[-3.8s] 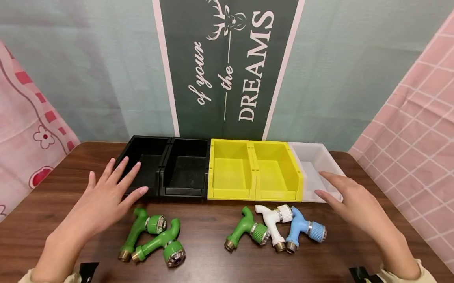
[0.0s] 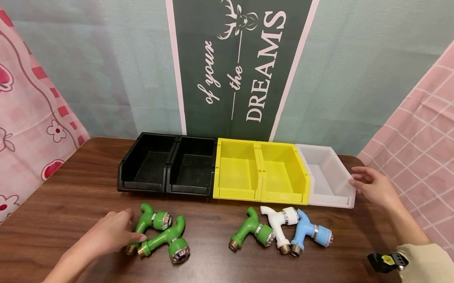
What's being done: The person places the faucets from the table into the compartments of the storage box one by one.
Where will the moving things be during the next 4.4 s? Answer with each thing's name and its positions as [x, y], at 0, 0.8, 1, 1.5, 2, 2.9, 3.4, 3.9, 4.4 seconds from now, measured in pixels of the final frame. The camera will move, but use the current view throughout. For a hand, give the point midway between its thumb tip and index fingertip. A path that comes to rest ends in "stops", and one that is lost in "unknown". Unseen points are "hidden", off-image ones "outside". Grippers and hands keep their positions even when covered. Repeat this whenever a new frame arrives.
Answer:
green faucet: [146, 220] [147, 219] [147, 218] [148, 217] [148, 216] [140, 179] [145, 163] [148, 156] [152, 154]
left hand: [142, 234] [139, 234] [138, 234] [139, 231] [138, 222] [132, 190] [140, 171] [144, 164] [148, 164]

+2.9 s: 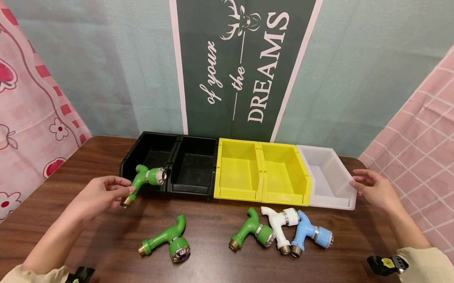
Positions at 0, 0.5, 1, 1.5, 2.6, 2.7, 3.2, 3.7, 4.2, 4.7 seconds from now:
green faucet: [142, 178] [147, 162] [150, 155] [154, 153] [152, 158] [153, 161] [154, 165] stops
left hand: [134, 189] [141, 170] [145, 163] [150, 163] [149, 165] [148, 164] [146, 162] [149, 164] [151, 171] [154, 186]

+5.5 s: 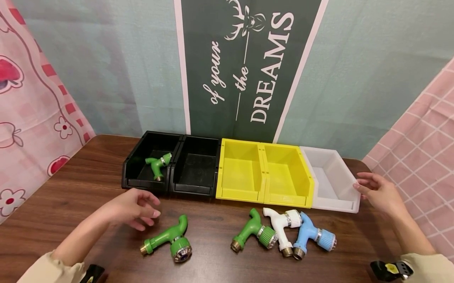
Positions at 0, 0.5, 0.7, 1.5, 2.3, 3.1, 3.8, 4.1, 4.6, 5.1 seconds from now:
green faucet: [172, 233] [172, 233] [172, 233] [173, 234] [173, 234] [173, 234] [174, 227] [173, 223] [171, 211] [172, 202]
left hand: [161, 213] [161, 226] [160, 231] [158, 244] [158, 246] [158, 246] [161, 240] [160, 236] [159, 226] [160, 218]

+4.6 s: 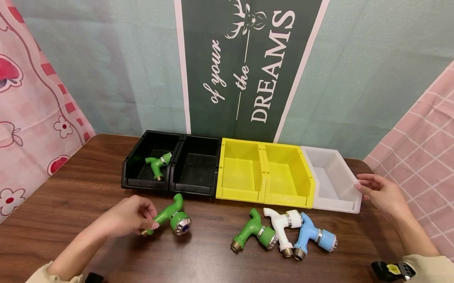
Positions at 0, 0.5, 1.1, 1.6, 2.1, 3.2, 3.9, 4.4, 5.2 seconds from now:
green faucet: [171, 211] [171, 202] [181, 190] [184, 183] [189, 173] [197, 162] stops
left hand: [158, 226] [160, 218] [172, 205] [178, 197] [183, 185] [194, 173] [198, 170] stops

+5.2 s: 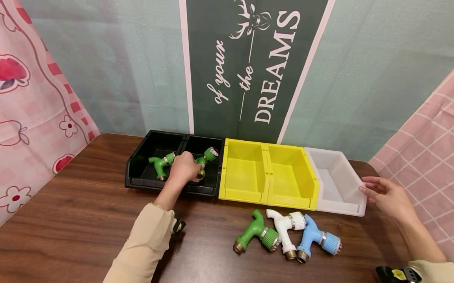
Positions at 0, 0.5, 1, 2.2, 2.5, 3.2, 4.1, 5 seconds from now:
left hand: [205, 171] [206, 172] [205, 169] [200, 165] [192, 164] [165, 159] [131, 160] [132, 164]

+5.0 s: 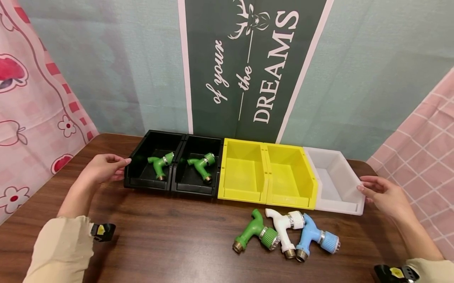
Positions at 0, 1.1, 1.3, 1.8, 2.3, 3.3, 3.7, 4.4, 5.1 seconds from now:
right hand: [367, 184] [368, 184] [368, 184] [375, 183] [367, 189] [355, 206] [351, 215] unknown

